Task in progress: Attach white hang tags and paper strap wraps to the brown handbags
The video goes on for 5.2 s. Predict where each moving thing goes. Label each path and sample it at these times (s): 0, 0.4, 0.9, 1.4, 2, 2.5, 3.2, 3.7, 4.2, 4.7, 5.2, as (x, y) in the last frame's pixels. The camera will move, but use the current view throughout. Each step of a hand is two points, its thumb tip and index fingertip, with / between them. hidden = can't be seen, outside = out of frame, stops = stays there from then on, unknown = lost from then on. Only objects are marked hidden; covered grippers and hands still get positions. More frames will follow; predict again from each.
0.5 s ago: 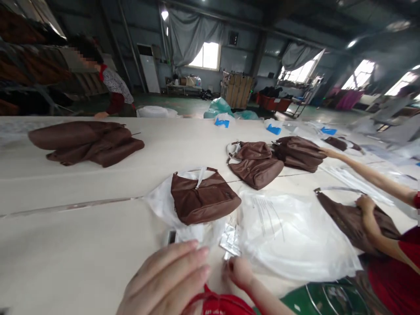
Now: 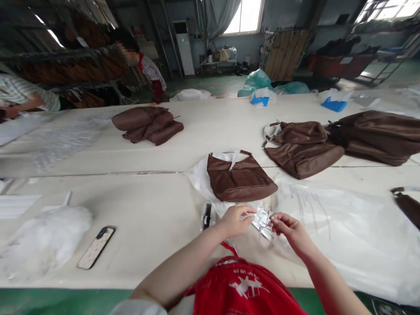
brown handbag: (240, 179) (240, 179) (240, 179) (238, 182) (249, 202) (248, 205) (247, 202) (246, 198) (244, 196) (245, 198) (247, 203)
white hang tag: (262, 219) (261, 217) (231, 204) (197, 195) (196, 195) (198, 195) (203, 190) (205, 192) (207, 188) (203, 201) (199, 208)
left hand: (254, 220)/(258, 214) (261, 218)/(260, 224) (229, 204)/(229, 211) (196, 191)/(199, 200) (197, 189)/(198, 194) (199, 191)/(198, 195) (206, 188)/(206, 191) (208, 189)/(208, 192) (205, 194)/(204, 190) (204, 195)/(203, 195) (207, 197)/(205, 194)
right hand: (273, 220)/(271, 224) (268, 212)/(269, 218) (238, 196)/(242, 203) (219, 163)/(220, 161) (228, 192)/(229, 195) (222, 199)/(225, 202) (221, 200)/(222, 201) (211, 191)/(211, 196) (214, 180)/(212, 185) (213, 186)/(213, 190) (204, 214)/(200, 209)

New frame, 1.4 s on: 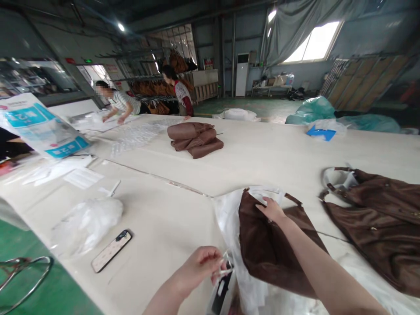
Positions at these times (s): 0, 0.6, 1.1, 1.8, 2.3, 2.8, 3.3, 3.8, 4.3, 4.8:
brown handbag: (279, 245) (302, 310) (298, 312) (297, 305) (298, 298) (298, 298) (302, 311) outside (304, 314) outside
white hang tag: (225, 266) (222, 254) (224, 253) (232, 246) (233, 249) (238, 247) (228, 270) (222, 280) (223, 274) (228, 263)
left hand: (225, 261)/(225, 272) (225, 246)/(224, 252) (227, 247)/(224, 251) (236, 246)/(234, 249) (238, 247)/(236, 250) (233, 256)/(233, 244) (231, 258)/(230, 253) (236, 264)/(233, 253) (232, 261)/(229, 254) (226, 252)/(224, 247)
right hand: (257, 206)/(259, 202) (267, 269)/(267, 272) (255, 274)/(258, 279) (254, 274)/(253, 275) (241, 249)/(239, 257) (251, 242)/(246, 244) (250, 257)/(247, 262) (228, 302)/(222, 285) (223, 292)/(221, 293) (238, 277)/(231, 263)

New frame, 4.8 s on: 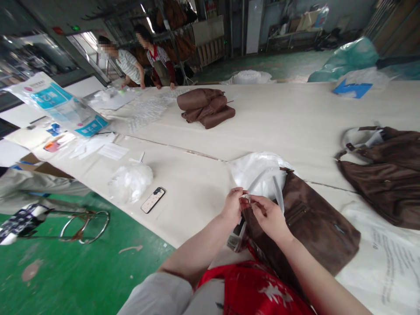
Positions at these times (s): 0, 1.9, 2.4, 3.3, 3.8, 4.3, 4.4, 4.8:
brown handbag: (305, 227) (299, 223) (300, 221) (293, 208) (296, 211) (299, 216) stops
white hang tag: (245, 199) (258, 187) (242, 187) (241, 173) (247, 179) (243, 182) stops
left hand: (243, 192)/(241, 190) (255, 185)/(255, 186) (235, 182)/(234, 181) (237, 170)/(238, 178) (246, 171)/(245, 178) (240, 178)/(242, 179) (240, 178)/(242, 180) (242, 182)/(246, 181)
right hand: (254, 205)/(248, 198) (258, 186)/(257, 183) (248, 181)/(249, 184) (244, 169)/(246, 174) (248, 175)/(249, 180) (247, 179)/(243, 171) (247, 178)/(246, 176) (250, 179)/(247, 181)

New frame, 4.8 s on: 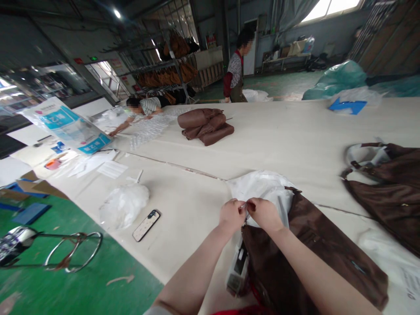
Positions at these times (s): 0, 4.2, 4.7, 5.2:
brown handbag: (312, 255) (331, 188) stops
brown handbag: hidden hidden (274, 218) (282, 226)

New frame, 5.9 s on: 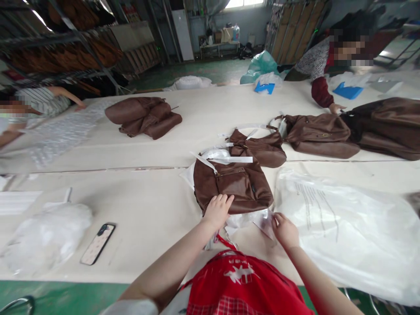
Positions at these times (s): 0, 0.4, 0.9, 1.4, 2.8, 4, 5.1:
brown handbag: (232, 186) (240, 196) (241, 207) (241, 207) (236, 196) stops
white hang tag: (268, 222) (296, 210) (245, 225) (225, 221) (200, 177) (201, 176) (201, 180)
left hand: (230, 213)/(233, 197) (246, 225)/(244, 221) (242, 210)/(246, 209) (212, 192)/(214, 196) (200, 174)/(202, 175) (201, 174)/(203, 175) (200, 177)/(201, 177)
right hand: (274, 219)/(272, 219) (307, 205)/(303, 211) (248, 216)/(245, 222) (228, 218)/(228, 224) (203, 173)/(201, 177) (204, 173)/(201, 174) (213, 168)/(209, 169)

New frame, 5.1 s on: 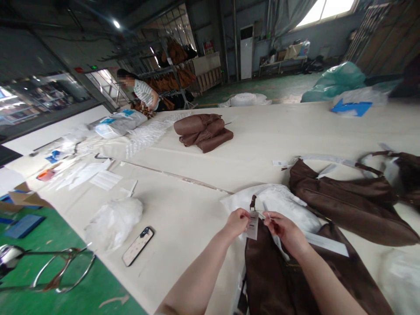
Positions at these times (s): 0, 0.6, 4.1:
brown handbag: (348, 203) (348, 203) outside
brown handbag: (305, 276) (309, 285) (347, 202)
white hang tag: (252, 226) (250, 231) (310, 162)
left hand: (249, 218)/(250, 217) (254, 224)/(248, 228) unknown
right hand: (273, 218)/(266, 215) (258, 241)/(254, 230) outside

